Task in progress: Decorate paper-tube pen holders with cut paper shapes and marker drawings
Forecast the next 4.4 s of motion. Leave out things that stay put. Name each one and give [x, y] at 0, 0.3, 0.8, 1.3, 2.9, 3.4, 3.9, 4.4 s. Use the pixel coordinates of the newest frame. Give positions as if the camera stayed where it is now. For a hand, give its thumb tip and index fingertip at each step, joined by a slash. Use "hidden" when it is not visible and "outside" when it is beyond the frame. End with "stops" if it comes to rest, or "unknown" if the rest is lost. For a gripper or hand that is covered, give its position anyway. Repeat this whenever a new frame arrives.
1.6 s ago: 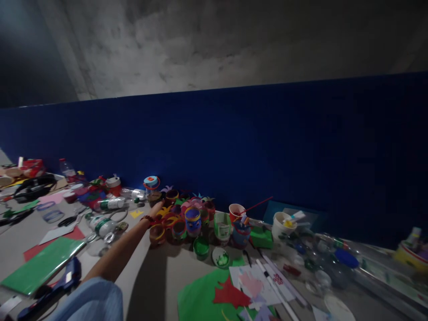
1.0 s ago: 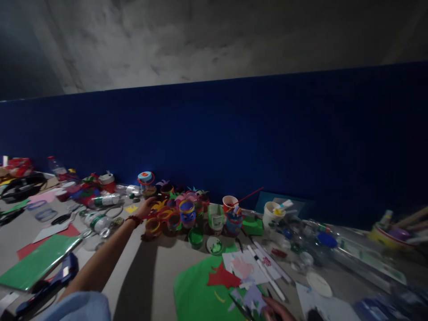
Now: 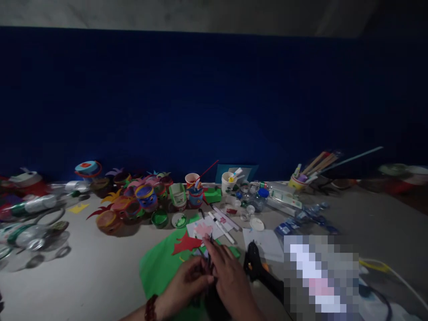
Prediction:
marker pen with black tip: [211, 257] [210, 250] [223, 237] [226, 238] [203, 292] [223, 215] [225, 219] [225, 219]
left hand: [212, 275]/[205, 275] [211, 275]/[205, 277] [201, 217]/[204, 219] [205, 216]/[208, 218] [193, 292]/[193, 297] [179, 265]/[183, 262] [182, 260]/[189, 248] [187, 275]/[215, 255]
right hand: [223, 269]/[202, 239] [213, 269]/[200, 253] [224, 245]/[216, 230] [231, 244]/[226, 228] [212, 304]/[203, 297] [234, 226]/[225, 219] [176, 289]/[175, 252] [183, 299]/[179, 251]

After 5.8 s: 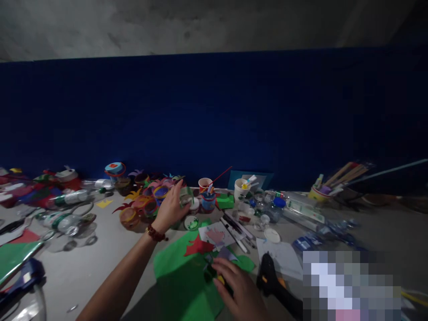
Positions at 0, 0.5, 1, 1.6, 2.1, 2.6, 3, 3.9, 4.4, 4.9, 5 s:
black-handled scissors: [214, 270] [214, 268] [212, 269] hidden hidden hidden hidden [219, 275] [216, 270] [217, 267] [218, 262]
clear green plastic cup: [185, 196] [190, 263] [188, 262] [190, 263] [188, 263] [194, 267] [196, 267] [150, 239] [154, 237] stops
left hand: [188, 204]/[184, 181] [184, 277]/[187, 237] [186, 281]/[186, 237] [190, 281]/[184, 236] [179, 274]/[186, 238] [194, 294]/[193, 252] [194, 287]/[195, 253] [152, 246]/[147, 228] [157, 255]/[154, 242] outside/[207, 283] outside/[207, 284]
right hand: [217, 281]/[211, 269] [218, 277]/[212, 265] [220, 278]/[214, 267] [209, 276]/[205, 250] [204, 282]/[205, 246] [205, 282]/[204, 248] [207, 281]/[203, 252] [221, 265]/[216, 256] [226, 281]/[219, 270] [229, 272]/[222, 270] [230, 269]/[223, 266]

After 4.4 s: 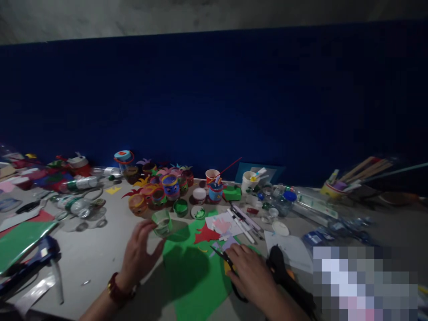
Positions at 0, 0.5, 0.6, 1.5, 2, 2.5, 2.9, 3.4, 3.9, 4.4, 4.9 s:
black-handled scissors: [224, 257] [225, 254] [225, 249] [230, 240] [229, 241] [242, 251] stops
left hand: [165, 240]/[162, 227] [202, 311]/[214, 269] [202, 311]/[214, 269] [200, 316]/[212, 266] [202, 314]/[215, 265] [201, 316]/[215, 264] [201, 310]/[214, 263] [200, 310]/[213, 263] stops
right hand: [233, 269]/[225, 258] [235, 260]/[228, 257] [237, 257]/[229, 254] [237, 244]/[230, 241] [236, 241]/[231, 238] [236, 214]/[236, 213] [235, 204]/[234, 204] [235, 204]/[234, 206] [234, 203]/[233, 204] [235, 205]/[234, 204] [243, 189]/[242, 190]

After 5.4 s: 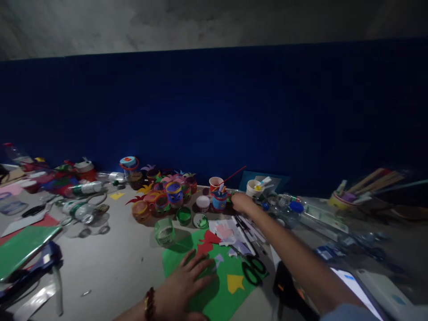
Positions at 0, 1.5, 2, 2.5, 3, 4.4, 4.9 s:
left hand: outside/[218, 279] outside/[218, 277] outside/[219, 277] outside/[218, 276] outside/[218, 277] outside/[214, 312] outside/[212, 306]

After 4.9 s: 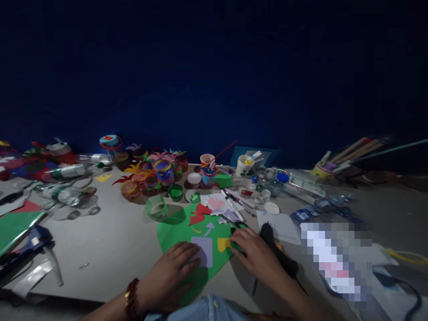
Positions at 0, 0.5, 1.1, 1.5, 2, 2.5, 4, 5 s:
blue paper cutout: hidden hidden hidden [209, 172] [205, 201] [199, 245] [197, 255] [202, 255]
left hand: [189, 283]/[204, 263] [188, 284]/[203, 258] [188, 285]/[204, 258] [189, 282]/[203, 258] [188, 283]/[198, 260] [185, 289]/[194, 264] [195, 308]/[198, 274] [196, 314]/[202, 268]
right hand: [235, 246]/[229, 244] [235, 248]/[228, 246] [229, 217]/[226, 216] [211, 171]/[210, 170] [214, 199]/[213, 201] [207, 241]/[205, 244] [202, 250]/[201, 252] [218, 252]/[211, 248]

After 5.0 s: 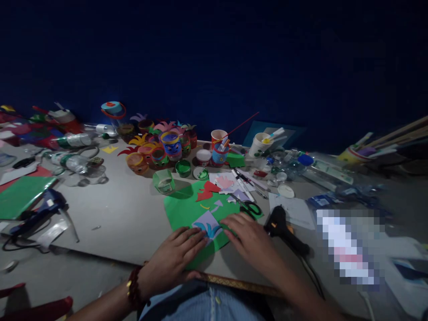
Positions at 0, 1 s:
right hand: [226, 228]/[220, 224] [223, 237]/[218, 226]

